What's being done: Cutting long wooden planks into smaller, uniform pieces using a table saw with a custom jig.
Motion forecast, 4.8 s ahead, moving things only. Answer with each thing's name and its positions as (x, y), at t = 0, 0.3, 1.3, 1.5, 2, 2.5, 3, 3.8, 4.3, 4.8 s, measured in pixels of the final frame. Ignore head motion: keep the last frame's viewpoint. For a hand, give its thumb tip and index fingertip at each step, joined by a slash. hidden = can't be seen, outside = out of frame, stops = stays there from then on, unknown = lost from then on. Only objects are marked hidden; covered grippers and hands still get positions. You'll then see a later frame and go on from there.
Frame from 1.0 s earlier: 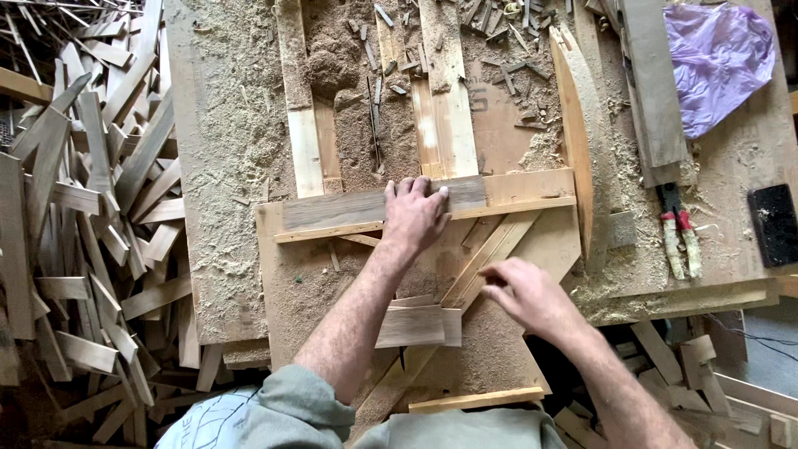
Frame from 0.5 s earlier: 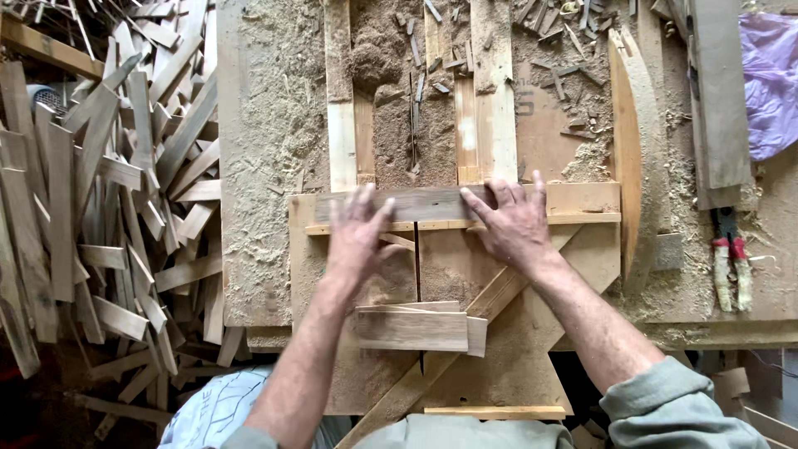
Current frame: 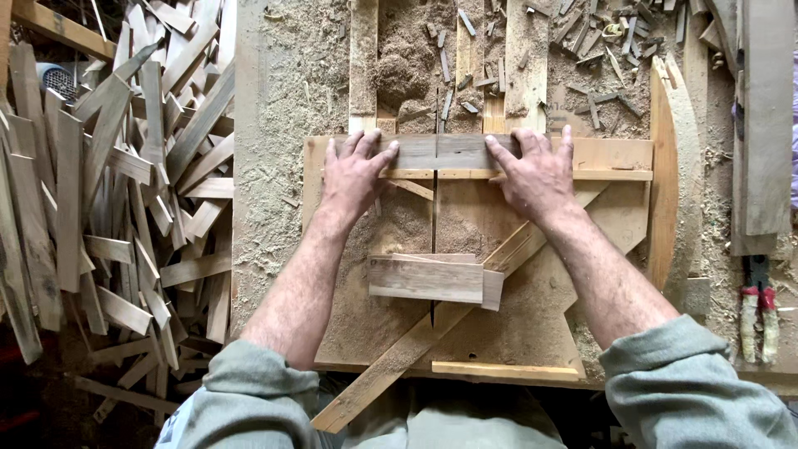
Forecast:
wooden saw sled jig: (471, 233) (469, 249) (465, 312) (465, 312) (463, 310) (466, 244) (467, 305) stops
grey-brown wooden plank: (439, 151) (447, 168) (497, 231) (491, 235) (474, 235) (479, 169) (481, 214) (584, 424) hidden hidden
stack of short wooden pieces: (429, 279) (429, 279) (429, 279) (429, 279) (429, 279) (429, 279) (429, 279) (422, 336) (406, 380) (396, 377)
left hand: (387, 189)/(397, 151) (386, 208)/(396, 168) (463, 249)/(467, 234) (464, 251)/(469, 234) (376, 258)/(372, 237) (377, 198)/(375, 185) (377, 280)/(368, 265) (417, 351)/(415, 349) (393, 392)/(404, 368) outside/(363, 433)
right hand: (506, 172)/(490, 141) (491, 182)/(494, 149) (516, 334)/(519, 321) (489, 279)/(494, 241) (487, 262)/(480, 222) (489, 200)/(485, 163) (494, 232)/(503, 218) (598, 433)/(591, 415) outside outside/(416, 410)

